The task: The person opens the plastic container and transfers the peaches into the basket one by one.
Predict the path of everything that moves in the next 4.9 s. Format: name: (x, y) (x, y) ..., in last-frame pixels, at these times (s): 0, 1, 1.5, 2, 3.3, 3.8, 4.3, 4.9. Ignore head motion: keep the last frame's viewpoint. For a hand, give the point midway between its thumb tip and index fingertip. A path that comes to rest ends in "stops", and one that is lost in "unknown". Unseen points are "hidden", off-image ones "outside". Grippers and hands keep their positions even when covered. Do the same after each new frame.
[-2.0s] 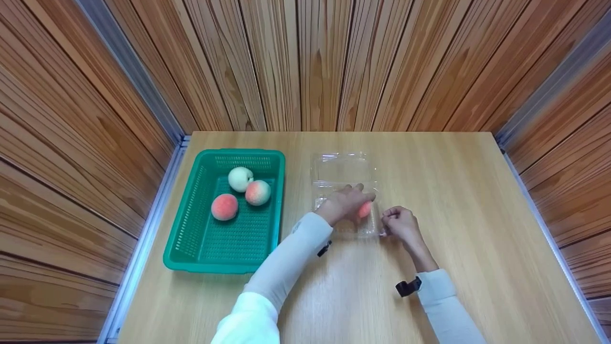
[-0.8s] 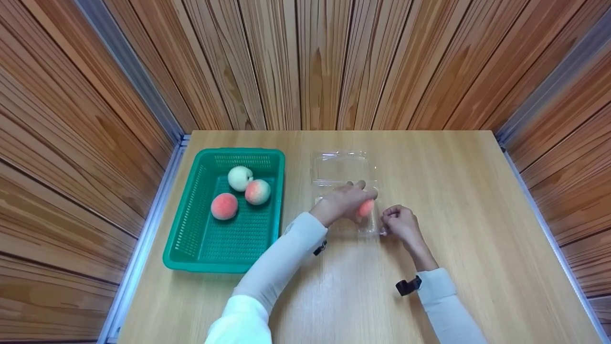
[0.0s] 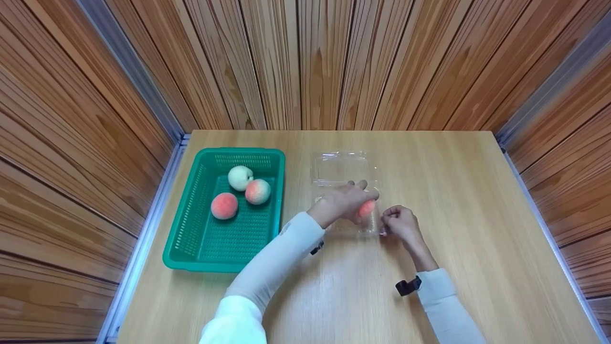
pink-orange peach: (362, 207) (363, 208) (361, 209) (357, 209) (345, 203) (343, 200) (338, 198) (335, 196)
left hand: (372, 212) (372, 215) (370, 217) (366, 217) (356, 208) (353, 207) (350, 202) (346, 201)

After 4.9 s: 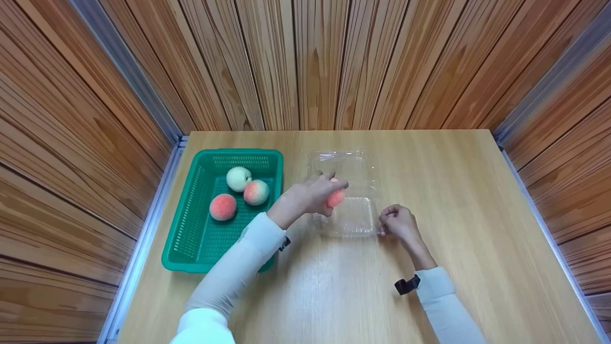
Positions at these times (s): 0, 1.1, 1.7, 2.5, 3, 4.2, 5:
pink-orange peach: (333, 196) (323, 194) (317, 193) (308, 193) (302, 192) (288, 188) (279, 186)
left hand: (345, 201) (336, 198) (331, 198) (321, 195) (315, 195) (301, 191) (292, 189)

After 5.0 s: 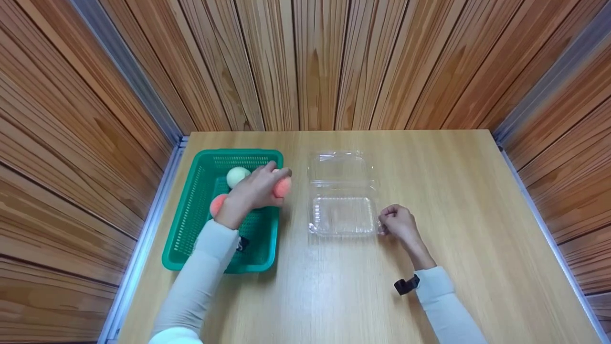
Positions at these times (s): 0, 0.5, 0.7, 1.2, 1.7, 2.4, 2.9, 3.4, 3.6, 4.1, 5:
pink-orange peach: (279, 185) (272, 184) (269, 184) (262, 185) (257, 188) (253, 194) (254, 200) (256, 205) (256, 207) (257, 210) (256, 221)
left hand: (292, 188) (284, 186) (281, 186) (275, 187) (271, 189) (267, 197) (268, 203) (269, 209) (269, 212) (268, 216) (267, 224)

